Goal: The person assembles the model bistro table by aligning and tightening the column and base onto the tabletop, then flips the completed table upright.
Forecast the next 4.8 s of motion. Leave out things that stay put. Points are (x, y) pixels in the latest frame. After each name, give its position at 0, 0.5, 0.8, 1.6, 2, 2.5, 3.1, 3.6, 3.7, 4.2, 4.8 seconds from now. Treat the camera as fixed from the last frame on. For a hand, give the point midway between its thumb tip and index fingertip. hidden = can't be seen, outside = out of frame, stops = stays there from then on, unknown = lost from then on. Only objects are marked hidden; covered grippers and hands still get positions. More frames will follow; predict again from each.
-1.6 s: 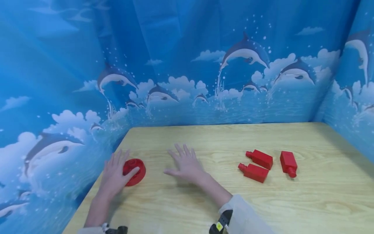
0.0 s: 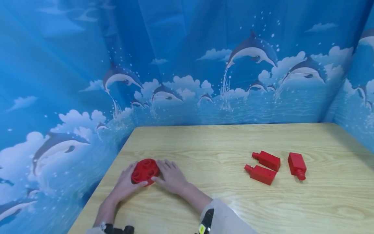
round red base with three sockets: (146, 172) (158, 171) (167, 168) (192, 162) (203, 161) (209, 162) (212, 162) (216, 165) stops
left hand: (141, 170) (154, 169) (163, 166) (189, 160) (200, 160) (206, 160) (208, 162) (212, 163) stops
right hand: (154, 169) (164, 167) (173, 165) (198, 160) (210, 160) (216, 160) (219, 162) (224, 163) (224, 162) (246, 162) (259, 174)

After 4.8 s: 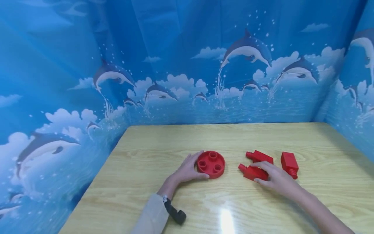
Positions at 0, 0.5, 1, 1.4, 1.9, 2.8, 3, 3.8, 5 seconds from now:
red block leg with threaded tip: (255, 173) (254, 172) (240, 163) (228, 158) (217, 159) (209, 159) (207, 158) (206, 157) (201, 159)
right hand: (253, 174) (252, 173) (239, 164) (227, 160) (217, 160) (208, 156) (203, 154) (204, 153) (201, 154)

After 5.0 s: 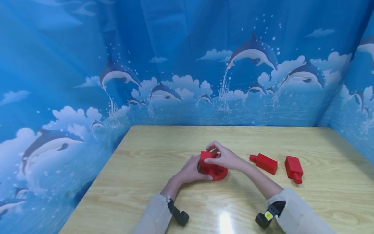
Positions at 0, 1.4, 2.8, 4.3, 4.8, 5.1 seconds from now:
left hand: (212, 165) (212, 165) (212, 167) (213, 164) (204, 154) (204, 153)
right hand: (206, 155) (204, 150) (203, 158) (201, 154) (242, 149) (258, 156)

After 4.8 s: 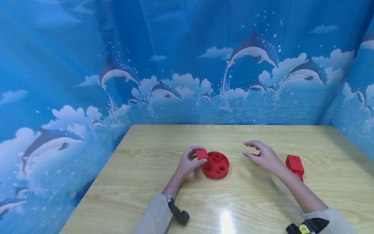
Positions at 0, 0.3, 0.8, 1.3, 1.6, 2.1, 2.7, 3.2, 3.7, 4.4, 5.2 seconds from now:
red block leg with threaded tip: (257, 155) (266, 162) (267, 160) (268, 161) (267, 161) (262, 157) (243, 154) (232, 155) (226, 156) stops
right hand: (243, 148) (258, 154) (263, 158) (265, 162) (265, 162) (261, 157) (242, 155) (233, 157) (225, 157) (221, 152) (225, 152)

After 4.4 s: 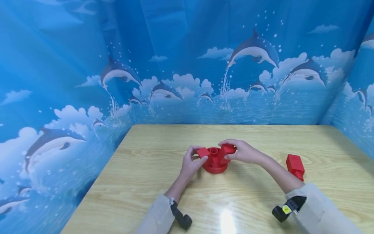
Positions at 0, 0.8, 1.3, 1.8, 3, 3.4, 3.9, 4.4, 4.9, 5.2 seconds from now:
left hand: (205, 151) (205, 151) (204, 151) (204, 151) (204, 151) (204, 151) (204, 151) (204, 152) (202, 147) (221, 156)
right hand: (221, 152) (225, 151) (221, 149) (220, 150) (230, 150) (232, 153) (227, 150) (227, 151) (230, 153) (260, 147)

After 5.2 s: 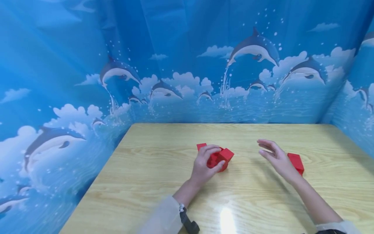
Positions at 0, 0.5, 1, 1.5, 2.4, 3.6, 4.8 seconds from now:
red block leg with threaded tip: (202, 148) (203, 151) (200, 142) (200, 141) (209, 140) stops
red block leg with threaded tip: (225, 157) (225, 157) (207, 159) (212, 157) (202, 152) stops
red block leg with threaded tip: (296, 163) (296, 163) (295, 166) (295, 165) (295, 166) (265, 148) (226, 143)
left hand: (221, 155) (228, 157) (215, 158) (218, 154) (204, 151) stops
right hand: (260, 146) (297, 155) (294, 157) (294, 157) (292, 156) (265, 139) (226, 136)

